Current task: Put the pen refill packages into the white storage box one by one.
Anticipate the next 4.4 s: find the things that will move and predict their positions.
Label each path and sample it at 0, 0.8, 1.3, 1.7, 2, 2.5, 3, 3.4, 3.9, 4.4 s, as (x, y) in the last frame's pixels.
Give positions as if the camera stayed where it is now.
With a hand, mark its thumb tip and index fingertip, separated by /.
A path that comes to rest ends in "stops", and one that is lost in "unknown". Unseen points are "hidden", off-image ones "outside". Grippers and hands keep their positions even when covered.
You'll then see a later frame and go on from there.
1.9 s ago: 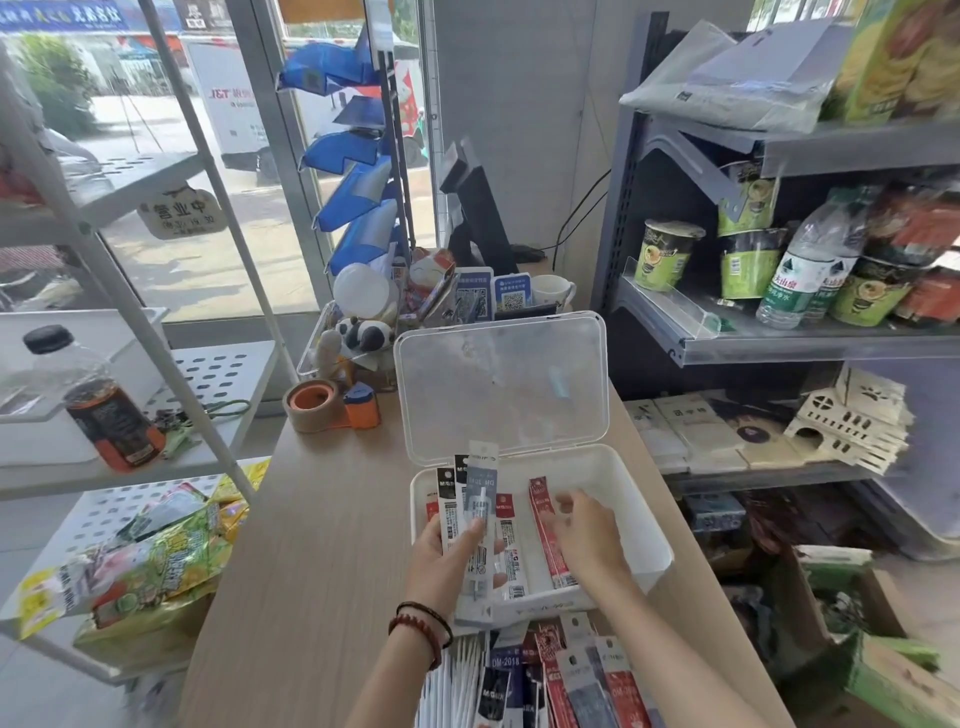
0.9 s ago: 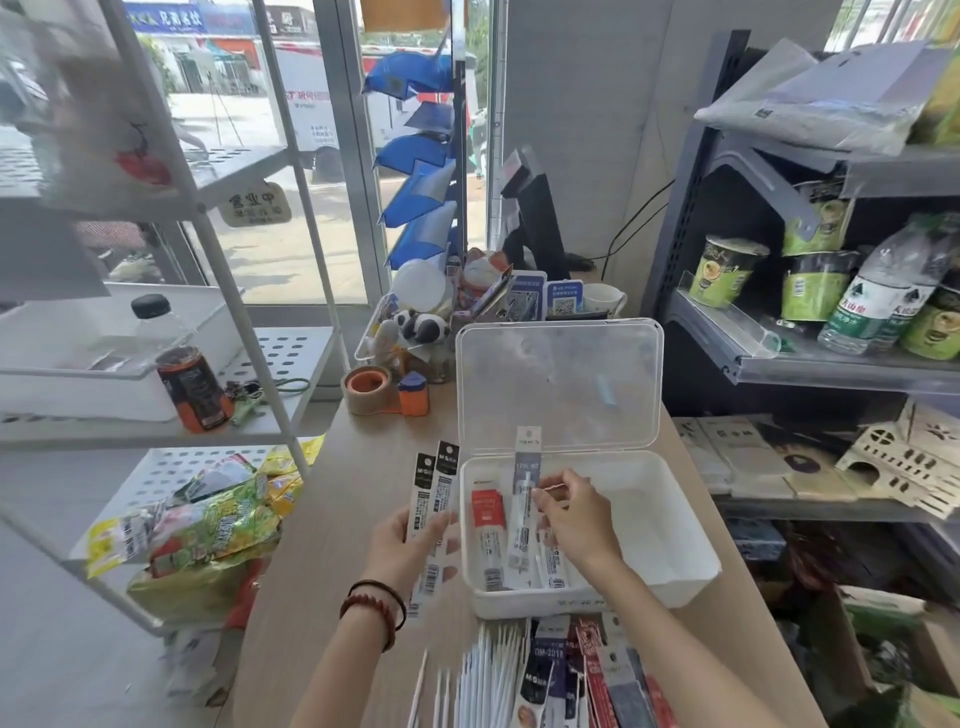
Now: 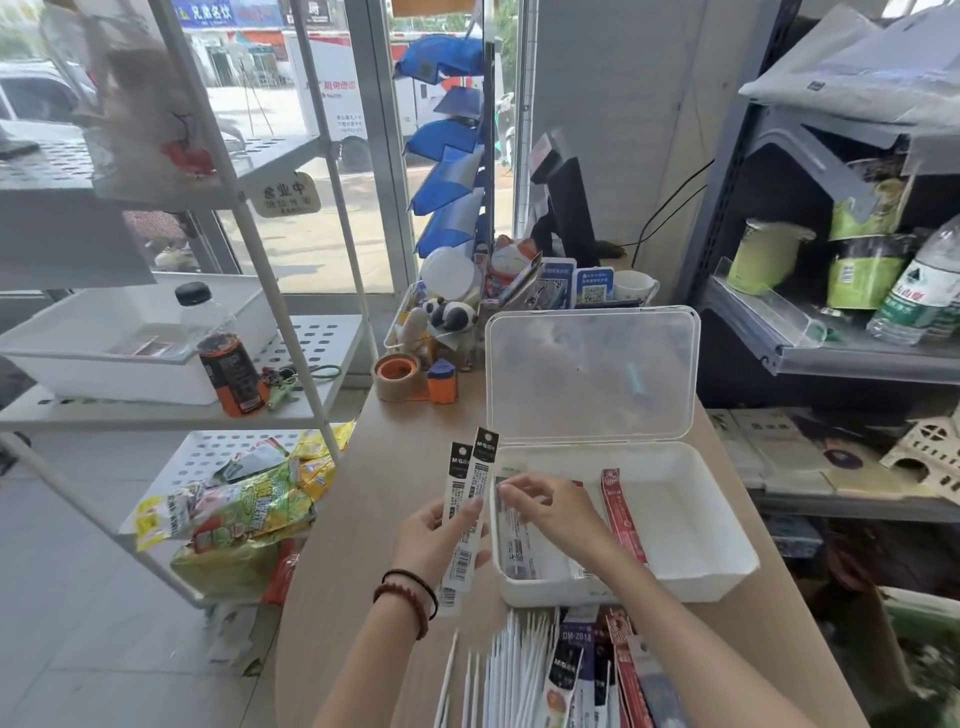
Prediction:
black-topped white refill package: (471, 507) (583, 494) (579, 526) (578, 527) (586, 534) hidden hidden hidden hidden hidden
black-topped white refill package: (453, 525) (506, 511) (496, 518) (513, 519) (532, 521) (577, 497) (577, 525) stops
left hand: (483, 503)/(487, 503) (506, 486)/(515, 490) (496, 498)/(494, 490) (507, 504)/(505, 496) (526, 505)/(525, 496) (527, 524)/(534, 509) (471, 583)/(478, 571) (515, 618)/(518, 606) outside/(557, 695) outside/(545, 707)
right hand: (498, 490)/(496, 489) (590, 471)/(592, 468) (586, 514)/(586, 514) (585, 521)/(593, 527) (566, 489)/(571, 490) (579, 496)/(590, 489) (573, 535)/(591, 514) (597, 542)/(612, 538) outside outside

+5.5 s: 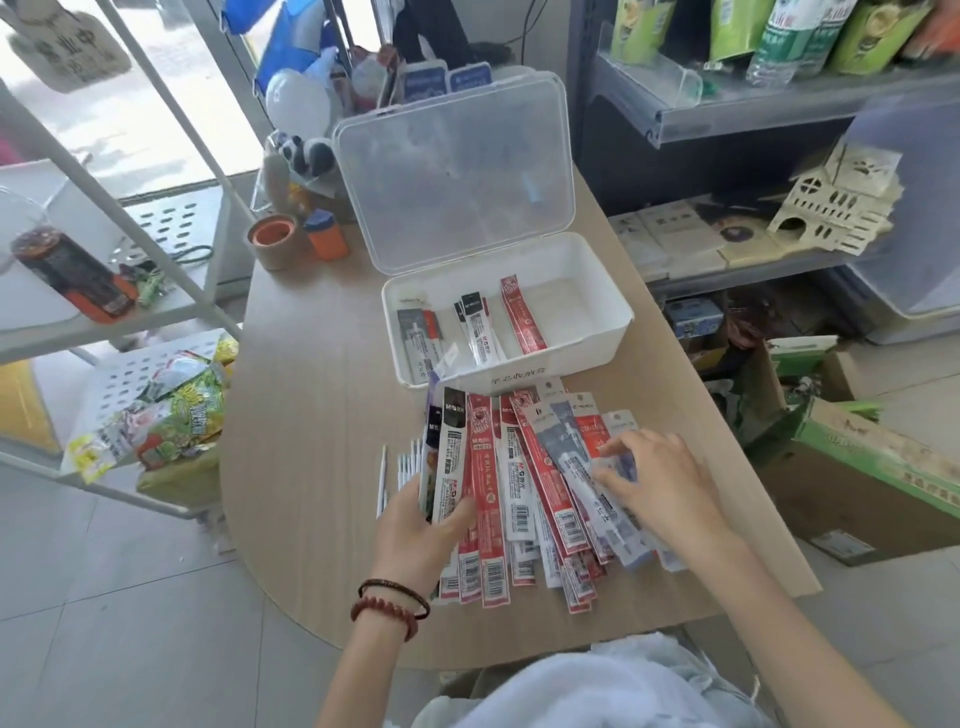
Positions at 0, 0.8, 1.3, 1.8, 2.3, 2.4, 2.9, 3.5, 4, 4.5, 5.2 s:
red refill package: (487, 503) (500, 316) (533, 294) (532, 324) stops
thin white pen refill: hidden hidden (473, 256) hidden hidden hidden hidden (501, 257) (492, 240) (557, 262) (570, 314)
black-topped white refill package: (449, 465) (457, 306) (444, 282) (447, 283) (454, 287) (458, 285) (456, 291) (459, 280) (446, 276) (481, 274) (457, 281)
purple refill package: (432, 428) (437, 275) (416, 260) (418, 259) (425, 262) (430, 261) (431, 264) (434, 256) (421, 250) (456, 252) (426, 261)
left hand: (474, 496)/(473, 471) (483, 316)/(475, 297) (475, 287)/(459, 276) (475, 289)/(462, 282) (483, 289)/(472, 287) (486, 290)/(477, 287) (484, 293)/(479, 288) (488, 290)/(483, 282) (473, 282)/(473, 277) (507, 279)/(503, 278) (484, 279)/(474, 277)
right hand: (582, 467)/(596, 450) (488, 329)/(504, 316) (532, 295)/(538, 290) (536, 325)/(542, 315) (498, 292)/(503, 303) (496, 298)/(502, 306) (494, 298)/(503, 294) (496, 266)/(490, 262) (482, 244)/(480, 256) (545, 261)/(550, 266) (565, 321)/(560, 299)

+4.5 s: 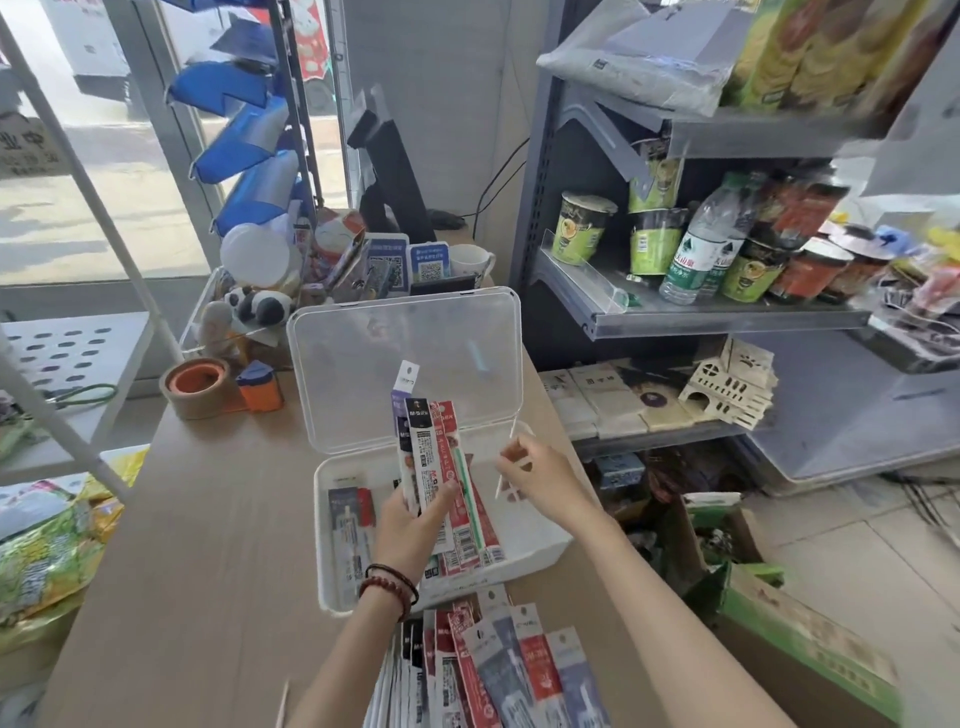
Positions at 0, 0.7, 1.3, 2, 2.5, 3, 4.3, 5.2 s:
thin white pen refill: (506, 458) (512, 501) hidden hidden hidden hidden hidden hidden
red refill package: hidden hidden hidden hidden hidden (327, 553) (378, 538) (468, 525)
black-topped white refill package: (429, 473) (402, 475) (388, 488) (388, 490) (377, 487) (319, 519) (364, 512) (413, 507)
purple refill package: (403, 443) (369, 447) (358, 457) (358, 464) (345, 458) (284, 487) (329, 472) (376, 475)
left hand: (456, 481)/(451, 477) (431, 478)/(420, 470) (420, 495)/(417, 489) (421, 499)/(413, 497) (412, 493)/(408, 481) (360, 523)/(360, 525) (395, 524)/(387, 522) (438, 511)/(416, 534)
right hand: (494, 457)/(498, 461) (509, 509)/(504, 484) (424, 502)/(429, 487) (424, 500)/(434, 507) (419, 508)/(437, 493) (422, 533)/(420, 507) (396, 546)/(407, 527) (471, 522)/(464, 491)

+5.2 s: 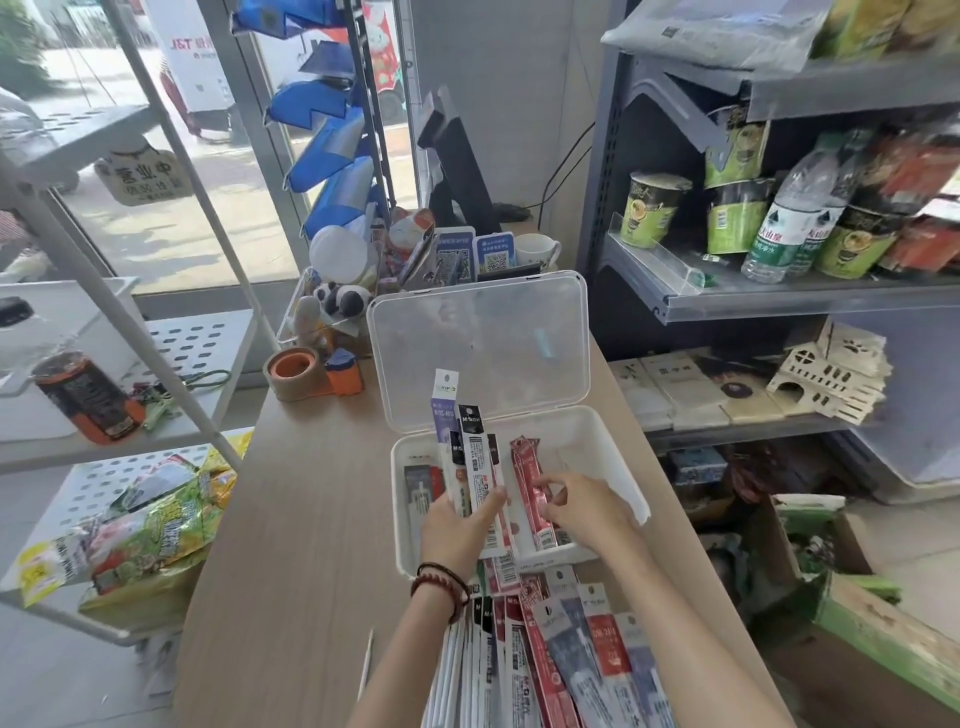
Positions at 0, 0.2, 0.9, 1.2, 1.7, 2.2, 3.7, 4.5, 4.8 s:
red refill package: (534, 495) (535, 493) (501, 465) (501, 465) (501, 465) (501, 465) (501, 465) (501, 465) hidden
black-topped white refill package: (482, 480) (482, 483) (459, 481) (484, 488) (486, 509) (479, 519) hidden hidden hidden
black-topped white refill package: hidden hidden (409, 467) (407, 482) (411, 486) (409, 487) (488, 506) (486, 528) hidden
red refill package: hidden hidden hidden hidden hidden (436, 502) (432, 498) (454, 497) (496, 467)
black-topped white refill package: hidden hidden hidden hidden hidden hidden (411, 485) (431, 476) (450, 473)
purple refill package: (447, 449) (448, 451) (369, 436) (369, 455) (368, 456) (368, 459) (378, 456) (406, 447) (424, 443)
left hand: (505, 485)/(484, 506) (507, 486)/(494, 500) (436, 475)/(427, 477) (434, 491)/(429, 492) (434, 497)/(431, 499) (437, 499)/(433, 500) (437, 492)/(431, 491) (453, 493)/(446, 499) (478, 488)/(469, 486)
right hand: (537, 501)/(530, 471) (533, 506)/(529, 476) (461, 482)/(464, 486) (483, 483)/(492, 485) (480, 509)/(494, 498) (436, 491)/(440, 492) (476, 474)/(489, 477) (447, 499)/(458, 497) (482, 474)/(502, 470)

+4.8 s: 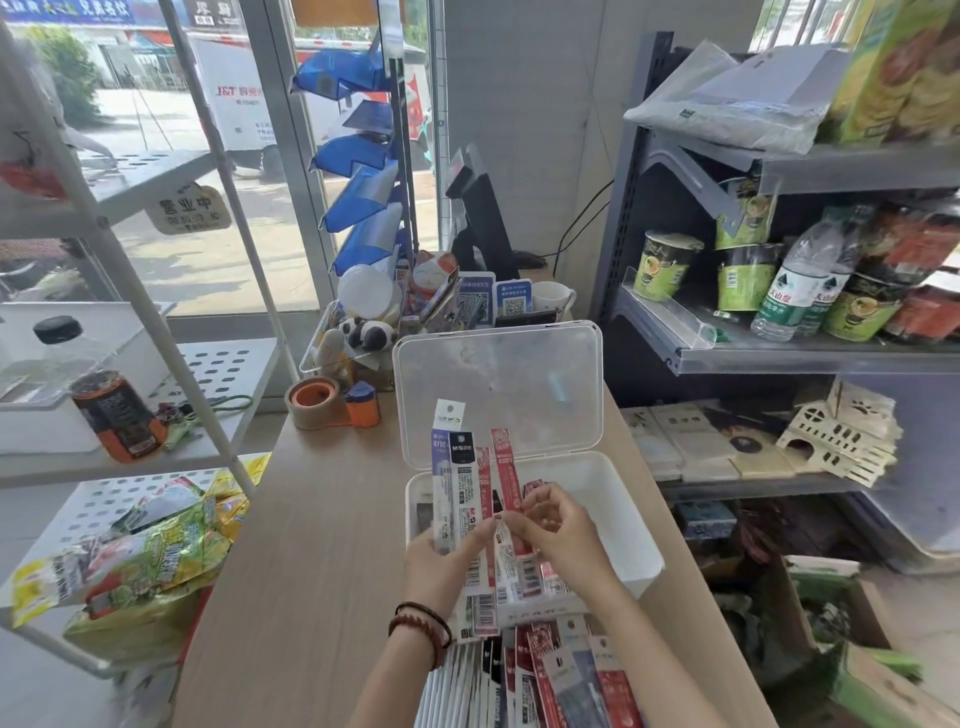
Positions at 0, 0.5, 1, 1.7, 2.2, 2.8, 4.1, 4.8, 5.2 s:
red refill package: (513, 507) (548, 537) (547, 538) hidden hidden hidden hidden hidden hidden
red refill package: (486, 528) (512, 532) (511, 530) (541, 507) (550, 532) (548, 537) (534, 516) stops
black-topped white refill package: hidden hidden hidden (515, 527) (509, 530) (507, 529) (513, 533) (504, 551) (497, 551)
black-topped white refill package: (468, 510) (494, 511) (493, 506) (494, 507) (487, 509) (482, 508) (441, 505) (443, 509) (445, 518)
purple refill package: (444, 479) (469, 483) (466, 484) (474, 486) (467, 488) (464, 489) (432, 483) (428, 486) (432, 492)
left hand: (495, 528)/(485, 525) (522, 525)/(494, 536) (522, 526)/(503, 522) (524, 527)/(510, 529) (517, 527)/(505, 524) (513, 522)/(502, 519) (467, 523)/(473, 513) (459, 508)/(469, 515) (451, 515)/(460, 511)
right hand: (499, 514)/(518, 511) (547, 541)/(549, 523) (536, 519)/(542, 513) (542, 510)/(542, 514) (556, 525)/(553, 521) (555, 527)/(564, 521) (502, 533)/(507, 525) (504, 554)/(502, 517) (497, 529)/(504, 517)

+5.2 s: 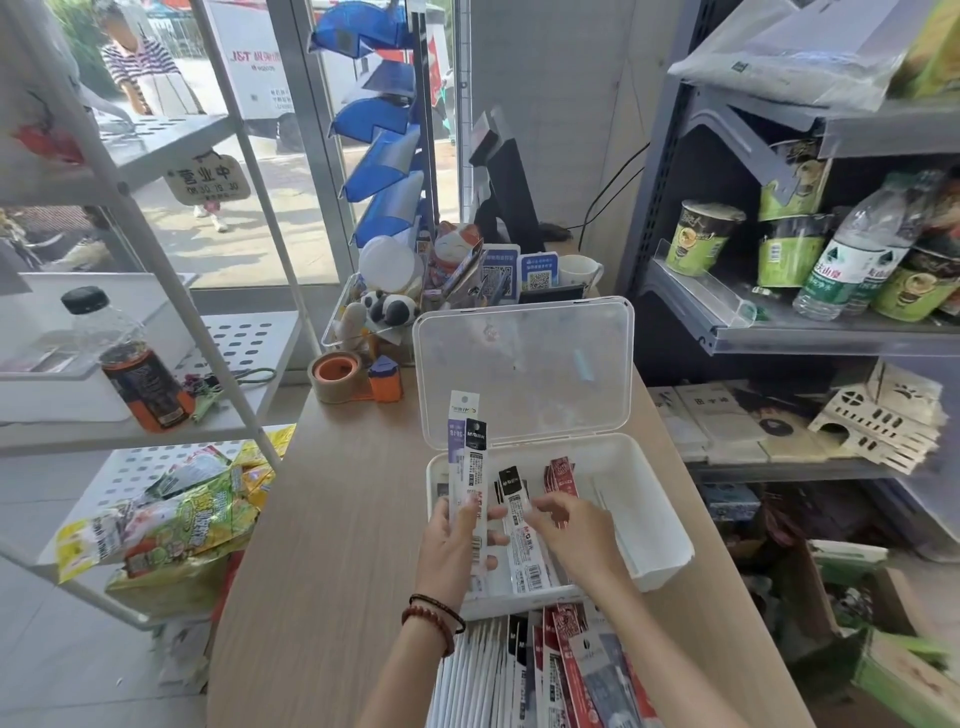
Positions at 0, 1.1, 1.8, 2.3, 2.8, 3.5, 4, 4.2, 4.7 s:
black-topped white refill package: (474, 498) (522, 526) stops
purple refill package: (458, 470) (467, 495) (469, 499) (472, 499) (455, 540) (450, 536) (459, 534) stops
left hand: (478, 494)/(486, 490) (478, 508)/(477, 506) (481, 507)/(468, 491) (470, 516)/(463, 499) (394, 590)/(397, 572) (429, 624)/(427, 590) (477, 632)/(478, 623) (540, 679)/(533, 662) (565, 707)/(524, 649)
right hand: (522, 509)/(529, 496) (529, 516)/(533, 515) (511, 497)/(517, 499) (479, 524)/(489, 503) (464, 548)/(460, 522) (456, 580)/(451, 547) (598, 632)/(594, 620) (663, 715)/(678, 677) outside/(652, 685)

